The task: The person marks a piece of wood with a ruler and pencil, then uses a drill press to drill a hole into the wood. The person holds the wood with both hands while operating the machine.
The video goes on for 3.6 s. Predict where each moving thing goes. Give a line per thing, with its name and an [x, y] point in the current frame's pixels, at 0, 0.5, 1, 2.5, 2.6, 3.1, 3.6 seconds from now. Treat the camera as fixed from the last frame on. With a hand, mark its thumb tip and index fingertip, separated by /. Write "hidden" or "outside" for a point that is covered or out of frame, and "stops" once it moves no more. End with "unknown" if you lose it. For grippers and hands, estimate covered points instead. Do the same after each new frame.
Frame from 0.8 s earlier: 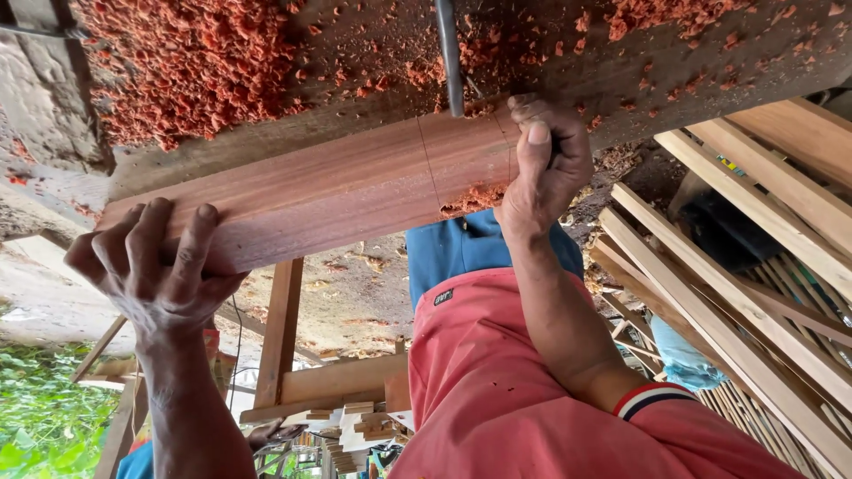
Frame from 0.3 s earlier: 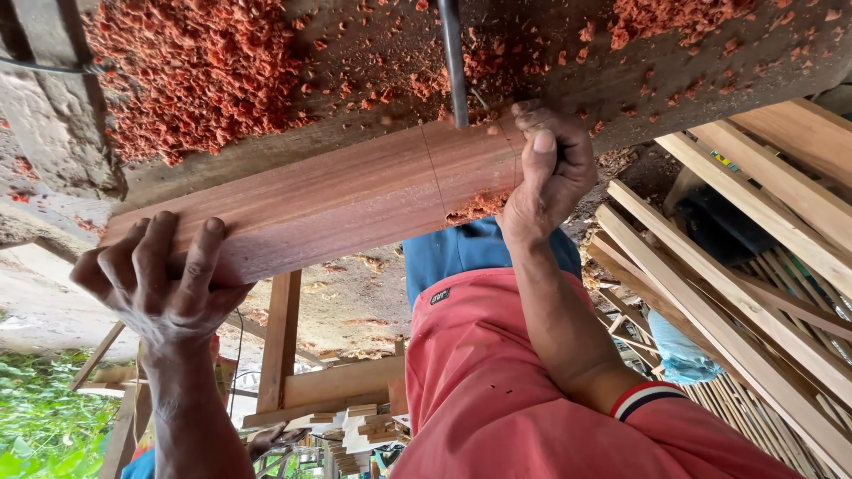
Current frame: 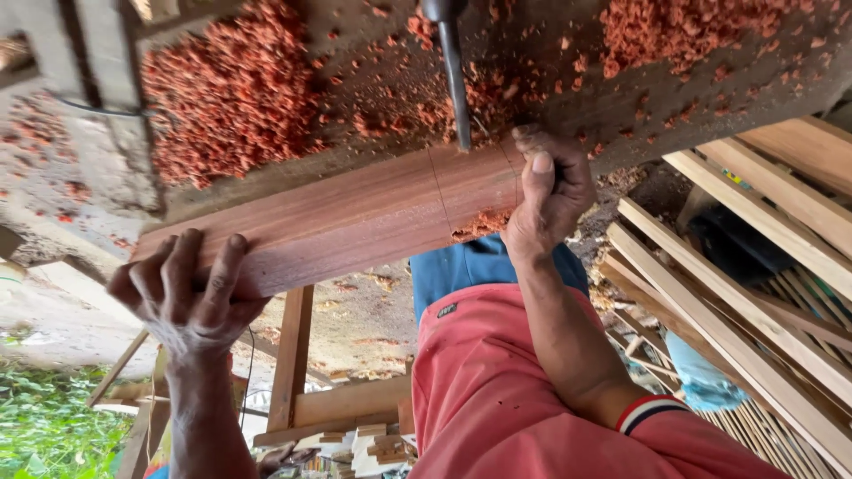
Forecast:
reddish wooden plank: [341, 221] [342, 217] [340, 203] [344, 237] [346, 237] [340, 228] [334, 220]
left hand: [235, 252]/[236, 239] [234, 248]/[233, 232] [222, 254]/[227, 225] [236, 257]/[237, 236] [219, 259]/[241, 234] [236, 245]/[232, 233] [233, 246]/[230, 231]
right hand: [540, 159]/[528, 150] [537, 148]/[528, 138] [542, 142]/[530, 135] [541, 171]/[525, 168] [542, 169]/[525, 160] [537, 160]/[525, 154] [539, 150]/[528, 144]

